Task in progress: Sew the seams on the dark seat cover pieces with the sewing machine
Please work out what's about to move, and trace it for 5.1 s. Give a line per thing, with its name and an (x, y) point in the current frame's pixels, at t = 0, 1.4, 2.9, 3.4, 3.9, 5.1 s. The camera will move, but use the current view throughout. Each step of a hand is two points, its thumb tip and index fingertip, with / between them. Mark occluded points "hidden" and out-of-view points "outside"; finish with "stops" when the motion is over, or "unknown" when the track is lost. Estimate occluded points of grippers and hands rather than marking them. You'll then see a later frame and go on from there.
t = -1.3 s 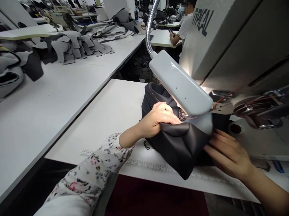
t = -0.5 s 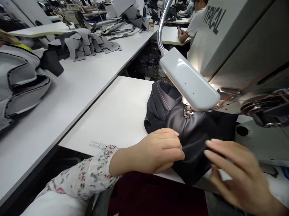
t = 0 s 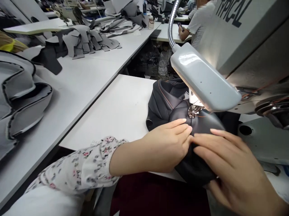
dark seat cover with orange stripe: (181, 120) (188, 124) (179, 112) (177, 115) (167, 111) (169, 109)
left hand: (182, 151)/(191, 140) (180, 129)/(184, 138) (194, 130)/(191, 129) (203, 142)/(197, 130) (188, 132)/(193, 132) (178, 127)/(192, 130)
right hand: (212, 167)/(194, 157) (194, 148)/(188, 138) (205, 130)/(196, 124) (217, 141)/(217, 133) unknown

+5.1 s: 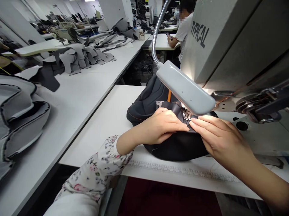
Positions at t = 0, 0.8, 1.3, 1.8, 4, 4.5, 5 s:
dark seat cover with orange stripe: (165, 114) (163, 116) (168, 115) (171, 113) (164, 120) stops
left hand: (175, 130)/(189, 132) (188, 132)/(194, 127) unknown
right hand: (202, 130)/(191, 124) (202, 121)/(191, 118) unknown

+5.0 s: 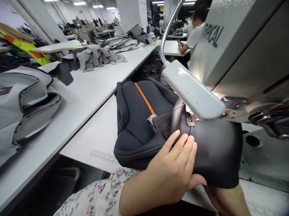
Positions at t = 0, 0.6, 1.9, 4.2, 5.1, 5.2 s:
dark seat cover with orange stripe: (165, 125) (163, 121) (166, 121) (161, 115) (164, 124) (163, 124)
left hand: (208, 186)/(197, 146) (205, 169)/(204, 139) (184, 153)/(195, 148) (146, 130)/(140, 136) (201, 179)/(191, 147) (199, 177)/(189, 145)
right hand: (208, 159)/(201, 145) (217, 141)/(206, 132) unknown

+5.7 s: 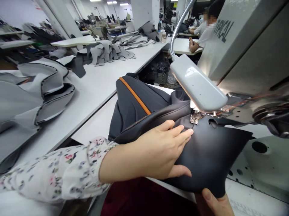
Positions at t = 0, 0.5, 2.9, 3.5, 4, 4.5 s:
dark seat cover with orange stripe: (165, 117) (165, 118) (166, 131) (167, 129) (172, 147) (159, 153)
left hand: (194, 176)/(188, 139) (199, 189)/(183, 145) outside/(186, 159) (180, 213)/(194, 154) (182, 186)/(196, 139) (172, 156)/(198, 133)
right hand: (204, 187)/(196, 167) (217, 170)/(213, 152) (209, 178)/(218, 173) (227, 182)/(208, 159) (224, 160)/(208, 143) (212, 145)/(205, 129)

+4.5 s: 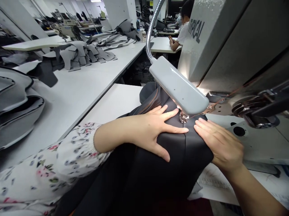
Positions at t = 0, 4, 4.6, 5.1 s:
dark seat cover with orange stripe: (154, 159) (140, 132) (140, 135) (137, 127)
left hand: (167, 159)/(188, 131) (188, 155)/(188, 133) (172, 177)/(184, 164) (172, 154)/(182, 147)

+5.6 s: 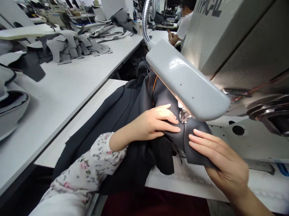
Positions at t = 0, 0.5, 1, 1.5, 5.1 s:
dark seat cover with orange stripe: (133, 120) (133, 131) (129, 119) (113, 130) (143, 130)
seat cover with grey foam backing: (11, 102) (11, 102) (11, 102) (11, 102) outside
left hand: (169, 129)/(179, 132) (164, 118)/(175, 123) (162, 120)/(171, 115) (147, 177)/(149, 159) (94, 189)/(91, 186)
right hand: (207, 154)/(191, 146) (198, 145)/(188, 138) (198, 128)/(187, 121) (194, 134)/(202, 122) (185, 176)/(183, 162)

